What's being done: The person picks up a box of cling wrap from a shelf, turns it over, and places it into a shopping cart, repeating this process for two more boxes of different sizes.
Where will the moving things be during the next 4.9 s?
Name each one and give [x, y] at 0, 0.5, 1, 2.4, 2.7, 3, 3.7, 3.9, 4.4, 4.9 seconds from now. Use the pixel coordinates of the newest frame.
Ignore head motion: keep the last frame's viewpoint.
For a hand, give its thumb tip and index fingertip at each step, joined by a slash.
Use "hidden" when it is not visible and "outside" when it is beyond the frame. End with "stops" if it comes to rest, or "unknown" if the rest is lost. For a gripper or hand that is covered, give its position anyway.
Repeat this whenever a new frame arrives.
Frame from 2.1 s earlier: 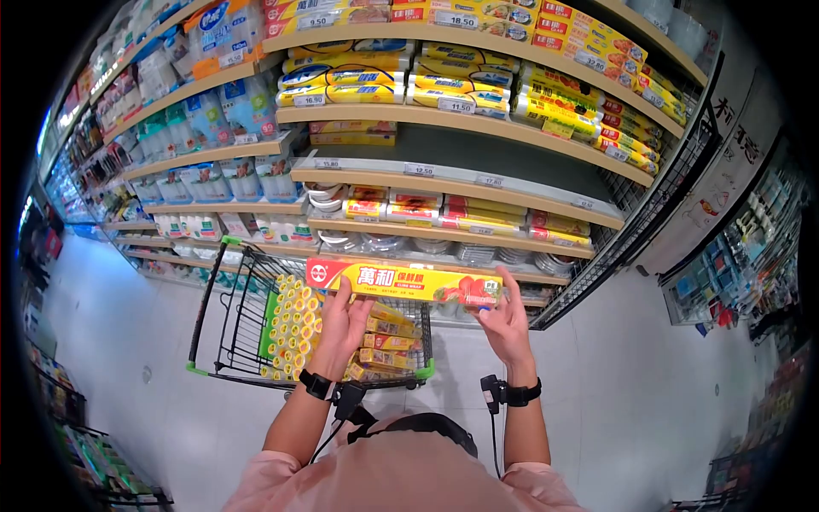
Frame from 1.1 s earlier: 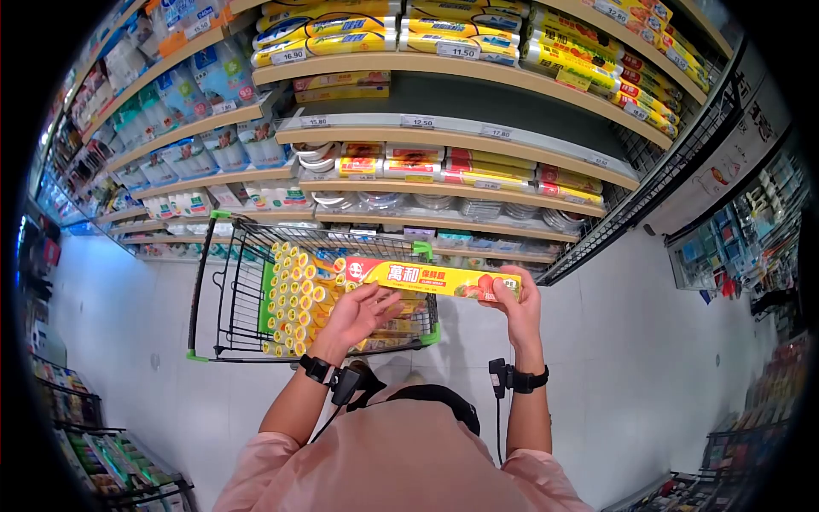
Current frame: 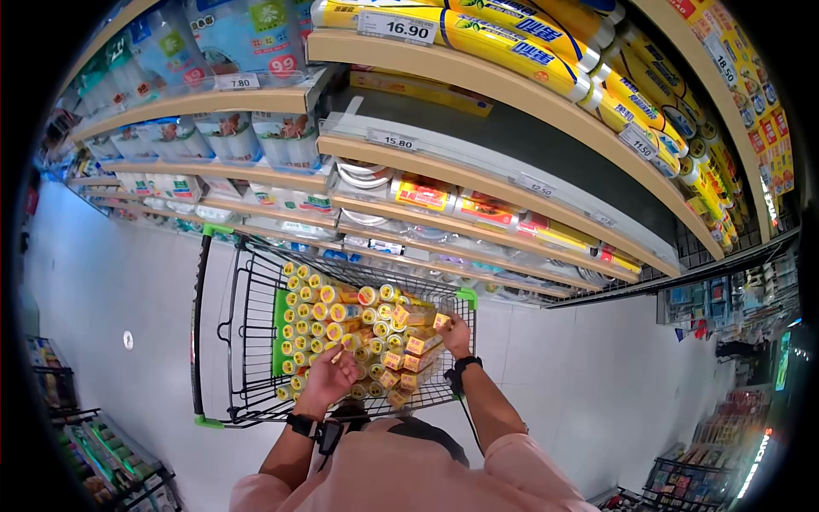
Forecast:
yellow and red cling wrap box: [430, 321] [424, 342] [424, 342] hidden hidden hidden hidden hidden hidden hidden
yellow and red cling wrap box: [412, 77] [412, 77] [412, 77] [412, 77] [412, 77] [417, 70] [414, 76] [414, 77] [426, 95] [441, 200]
left hand: [338, 346]/[347, 346] [359, 350]/[361, 352] [401, 389]/[400, 399] [361, 313]/[360, 311] [352, 309]/[352, 308] [339, 305]/[339, 303] [329, 304]/[330, 301] [335, 305]/[336, 303] [338, 311]/[340, 310] [366, 333]/[371, 323]
right hand: [436, 327]/[447, 312] [450, 345]/[449, 335] [501, 377]/[501, 371] [520, 124]/[511, 124] [501, 85]/[491, 95] [474, 81]/[477, 84] [473, 103]/[481, 97] [471, 104]/[483, 102] [499, 122]/[496, 141] [531, 246]/[516, 244]

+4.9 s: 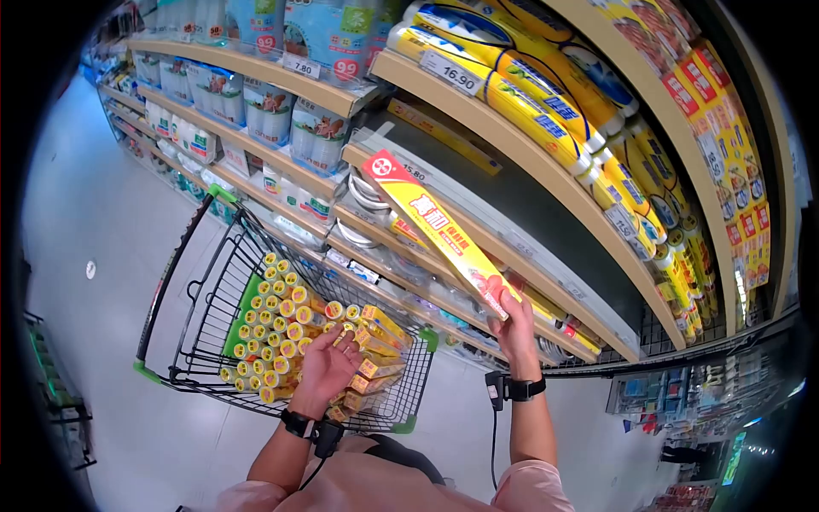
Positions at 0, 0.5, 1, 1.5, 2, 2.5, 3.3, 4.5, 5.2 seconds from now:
yellow and red cling wrap box: [438, 230] [454, 381] [477, 399] [488, 402] [510, 405] [496, 414] [492, 417] [483, 434] [404, 362]
left hand: [334, 331]/[341, 324] [437, 388]/[448, 380] [478, 418]/[475, 411] [496, 439]/[496, 421] [513, 446]/[517, 432] [492, 430]/[494, 417] [502, 454]/[503, 412] [442, 415]/[450, 434] [310, 363]/[311, 374]
right hand: [506, 289]/[493, 287] [517, 406]/[514, 399] [552, 418]/[542, 407] [561, 419]/[548, 407] [573, 426]/[571, 411] [560, 457]/[578, 425] [545, 451]/[566, 420] [517, 474]/[538, 438] [412, 370]/[421, 349]

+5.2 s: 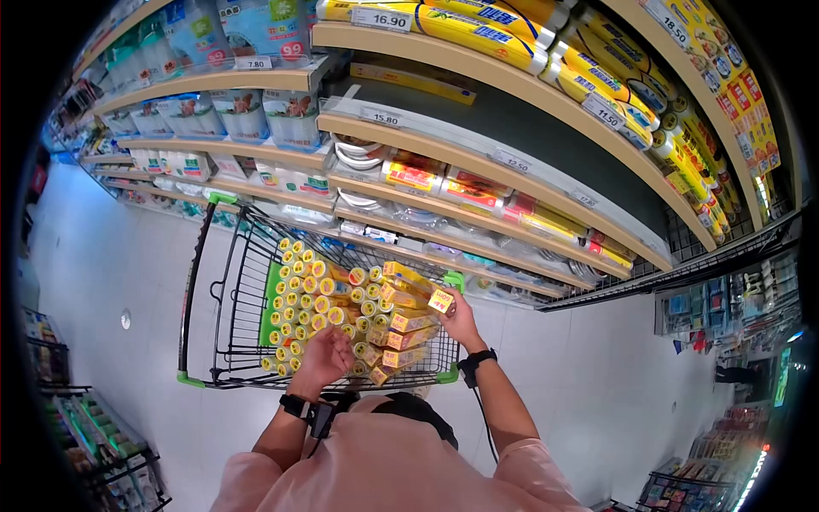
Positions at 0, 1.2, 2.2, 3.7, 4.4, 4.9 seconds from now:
yellow 60m cling wrap box: [413, 83] [413, 83] [406, 81] [388, 206] [455, 322] [472, 352]
left hand: [333, 325]/[336, 335] [299, 274]/[304, 275] [268, 268]/[274, 265] [332, 251]/[350, 246] [450, 319]/[452, 299] [432, 342]/[440, 326]
right hand: [439, 313]/[443, 290] [478, 173]/[489, 154] [453, 105]/[452, 78] [477, 278]/[470, 250] [529, 339]/[521, 316] [529, 372]/[530, 334]

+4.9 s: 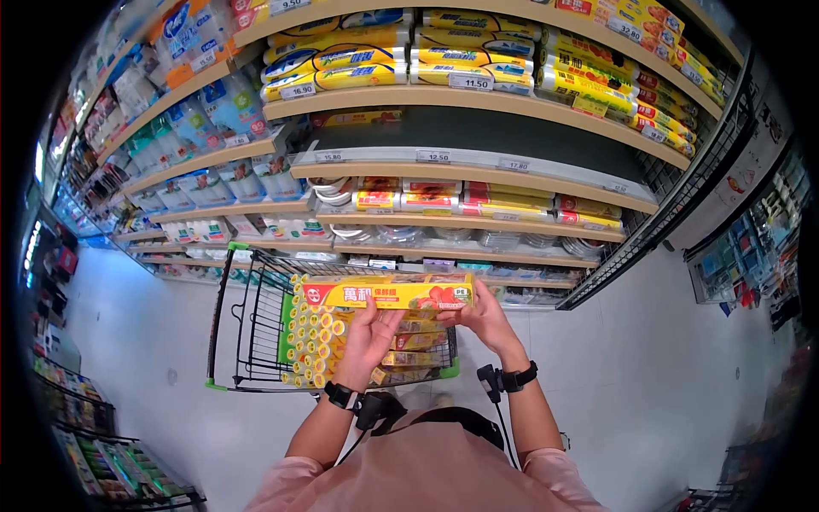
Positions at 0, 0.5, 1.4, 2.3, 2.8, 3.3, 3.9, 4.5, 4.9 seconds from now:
yellow 60m cling wrap box: [388, 292] [418, 313] [446, 325] [450, 313] [441, 302] [400, 342] [393, 347] [393, 347] hidden
left hand: [366, 297]/[380, 289] [378, 310]/[395, 305] [411, 316]/[433, 318] [451, 329]/[447, 314] [367, 319]/[369, 313] [334, 322]/[335, 321] [359, 329]/[358, 329] [335, 320]/[344, 321] [309, 286]/[315, 282]
right hand: [453, 309]/[455, 278] [472, 331]/[489, 283] [460, 354]/[464, 311] [487, 351]/[492, 324] [481, 321]/[494, 300] [422, 353]/[411, 337] [444, 361]/[445, 355] [470, 240]/[465, 235] [421, 140]/[413, 130]

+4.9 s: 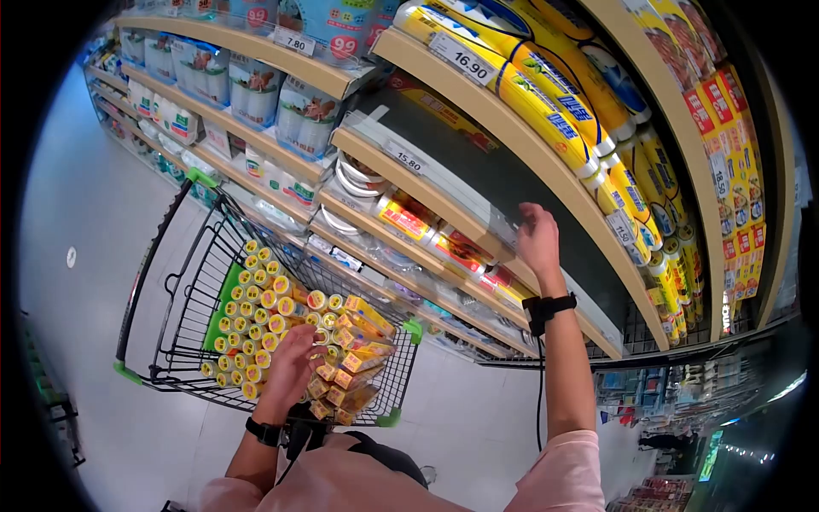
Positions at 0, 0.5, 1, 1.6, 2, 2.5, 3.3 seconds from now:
yellow and red cling wrap box: [445, 113] [445, 113] [445, 111] [440, 129] [465, 196] [448, 379] [492, 414]
left hand: [307, 338]/[313, 330] [276, 300]/[283, 294] [256, 291]/[262, 283] [281, 299]/[288, 291] [336, 318]/[343, 311] [438, 372]/[442, 359] [471, 422]/[470, 404]
right hand: [525, 228]/[524, 208] [504, 164]/[506, 138] [496, 124]/[497, 117] [484, 171]/[497, 173] [526, 266]/[530, 257] [507, 420]/[540, 394] [537, 448]/[558, 419]

